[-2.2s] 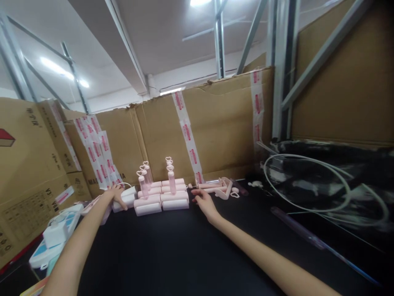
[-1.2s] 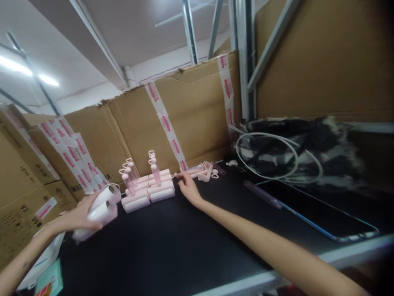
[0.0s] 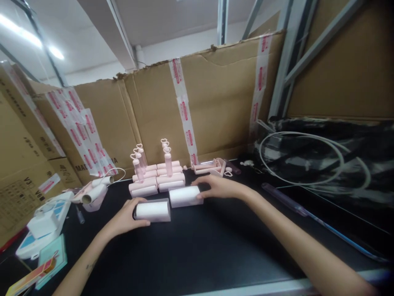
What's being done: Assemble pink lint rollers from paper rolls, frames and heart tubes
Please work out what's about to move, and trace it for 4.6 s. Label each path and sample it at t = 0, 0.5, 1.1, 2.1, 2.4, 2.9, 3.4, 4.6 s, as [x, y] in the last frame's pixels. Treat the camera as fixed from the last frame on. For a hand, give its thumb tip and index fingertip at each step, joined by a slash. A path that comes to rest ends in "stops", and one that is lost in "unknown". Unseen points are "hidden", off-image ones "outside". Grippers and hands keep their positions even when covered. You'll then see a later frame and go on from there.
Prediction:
white paper roll: [185, 195] [192, 192] [210, 186] [212, 189] [212, 190] [210, 195] [209, 193] [200, 168]
white paper roll: [151, 210] [147, 200] [144, 206] stops
translucent purple roller cover: [187, 203] [200, 199] [176, 204] [172, 200] [196, 222] [192, 226] stops
translucent purple roller cover: [153, 218] [151, 208] [144, 213] stops
round pink end cap: hidden hidden [173, 206] [207, 188] hidden hidden hidden [182, 159]
round pink end cap: hidden hidden hidden [200, 185] hidden hidden hidden [218, 178]
left hand: [145, 221]/[144, 201] [158, 213]/[152, 189] [171, 215]/[167, 188] [167, 209]/[159, 193] [178, 234]/[183, 208] [179, 236]/[182, 217] [178, 235]/[184, 220] [200, 167]/[185, 157]
right hand: [199, 197]/[191, 187] [200, 185]/[195, 177] [204, 167]/[205, 166] [201, 175]/[198, 176] [215, 161]/[213, 160] [204, 182]/[193, 175] [203, 183]/[197, 179] [221, 164]/[210, 167]

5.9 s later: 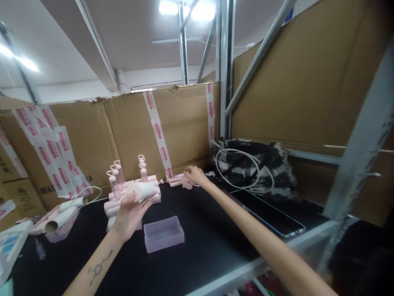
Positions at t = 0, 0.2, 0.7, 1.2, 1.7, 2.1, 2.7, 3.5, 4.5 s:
white paper roll: [140, 192] [131, 195] [135, 200] [140, 203] [147, 204] [142, 206] [146, 213] [152, 225] [162, 228]
pink roller frame: [188, 181] [187, 181] [195, 173] [181, 181] [155, 196] [153, 203] [158, 208] [163, 220] [159, 217]
left hand: [136, 192]/[142, 189] [126, 197]/[132, 198] [135, 203]/[137, 204] [141, 208]/[142, 191] [156, 226]/[139, 187] [156, 217]/[135, 190] [157, 225]/[148, 194] [160, 241]/[160, 208] [156, 244]/[142, 195]
right hand: [182, 168]/[182, 167] [186, 174]/[188, 172] [191, 170]/[195, 178] unknown

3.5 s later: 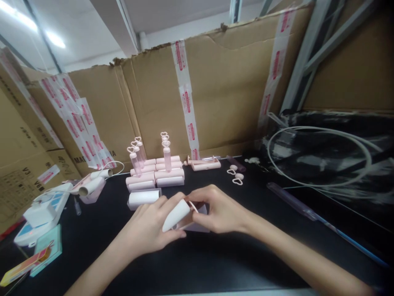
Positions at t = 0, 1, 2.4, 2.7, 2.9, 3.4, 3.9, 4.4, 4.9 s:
white paper roll: [176, 215] [188, 219] [198, 235] [197, 235] [198, 239] [198, 236] stops
translucent purple roller cover: [196, 224] [196, 224] [196, 243] [195, 243] [199, 249] [196, 243] stops
pink roller frame: [190, 212] [185, 206] [195, 222] [195, 223] [194, 228] [194, 223] [194, 223] stops
translucent pink handle tube: [236, 164] [236, 164] [236, 164] [222, 170] [221, 170] [164, 216] [151, 217] [147, 227] [165, 219]
left hand: [185, 236]/[186, 197] [179, 233]/[165, 178] [193, 236]/[195, 216] [194, 236]/[194, 213] [196, 241]/[193, 211] [195, 238]/[185, 193] [195, 240]/[186, 197] [195, 238]/[186, 202] [195, 238]/[183, 197]
right hand: [196, 213]/[195, 219] [183, 208]/[170, 197] [233, 167]/[240, 167] [222, 175]/[226, 167] [223, 169]/[225, 167] [202, 173]/[199, 177] [191, 188]/[185, 189] [191, 199]/[187, 204] [173, 195]/[187, 206]

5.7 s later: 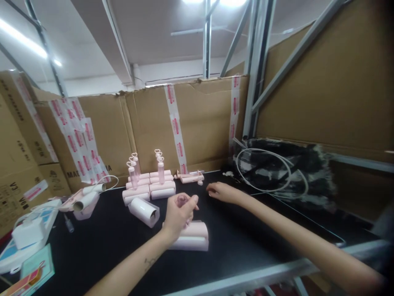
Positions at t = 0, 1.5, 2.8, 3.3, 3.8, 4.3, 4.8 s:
white paper roll: [190, 240] [186, 239] [139, 206] stops
white paper roll: [143, 210] [143, 210] [126, 240] [182, 191] [195, 201] [208, 210] [196, 195]
translucent purple roller cover: [189, 245] [187, 244] [139, 210] stops
translucent purple roller cover: [145, 218] [145, 218] [129, 249] [179, 187] [187, 180] [172, 217] [164, 225]
pink roller frame: [191, 229] [188, 229] [139, 198] stops
translucent pink handle tube: [183, 207] [183, 211] [135, 186] stops
pink heart-loop cap: [210, 190] [179, 192] [131, 171] stops
left hand: [197, 194]/[193, 207] [182, 188]/[187, 197] [119, 252]/[131, 226] [181, 197]/[187, 189] [191, 193]/[199, 189] [163, 223]/[159, 200] [157, 237]/[157, 216]
right hand: [211, 193]/[207, 193] [176, 197]/[180, 201] [148, 207]/[148, 188] [192, 180]/[184, 190] unknown

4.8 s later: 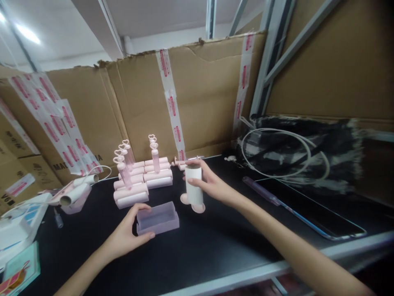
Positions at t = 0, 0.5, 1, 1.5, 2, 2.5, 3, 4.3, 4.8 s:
white paper roll: [195, 186] [200, 192] [198, 196] [184, 209] [184, 209] [184, 211] [183, 208] [216, 155] [202, 160]
pink roller frame: [187, 166] [187, 166] [187, 166] [187, 166] [187, 166] [187, 166] [187, 166] [197, 164] [179, 174]
round pink end cap: [185, 198] [185, 198] [185, 198] [190, 188] [196, 176] [186, 197] [182, 193] [215, 152] [209, 144]
left hand: [151, 232]/[150, 209] [150, 232]/[149, 209] [150, 232]/[149, 209] [143, 232]/[146, 209] [145, 234]/[146, 209] [145, 233]/[146, 209] [149, 236]/[144, 205] [201, 169]/[200, 162] [183, 167]/[184, 162]
right hand: [189, 178]/[186, 163] [198, 192]/[194, 173] [195, 195]/[191, 177] [187, 203]/[181, 173] [193, 183]/[196, 175] [184, 202]/[177, 195] [180, 204]/[172, 188] [225, 142]/[224, 149] [214, 148]/[216, 143]

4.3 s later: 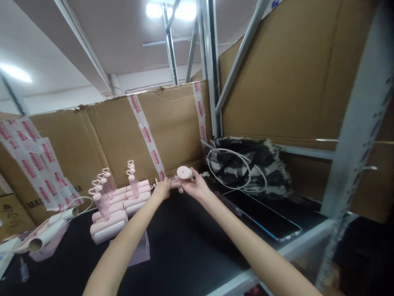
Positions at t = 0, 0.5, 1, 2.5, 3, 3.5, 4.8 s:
white paper roll: [185, 175] [168, 182] [157, 202] [172, 233] [170, 232] [183, 238] [161, 280]
pink roller frame: [174, 184] [153, 197] [143, 201] [184, 246] [178, 238] [189, 235] [167, 273]
round pink end cap: [185, 172] [173, 168] [154, 188] [164, 217] [159, 216] hidden hidden
left hand: [175, 189]/[174, 182] [150, 190]/[153, 185] [149, 200]/[150, 190] [183, 245]/[168, 216] [175, 232]/[164, 217] [181, 264]/[175, 230] outside/[150, 273]
right hand: [188, 164]/[188, 169] [171, 172]/[175, 167] [151, 200]/[155, 185] [180, 217]/[169, 211] [175, 216]/[172, 215] [190, 236]/[174, 222] [169, 274]/[149, 245]

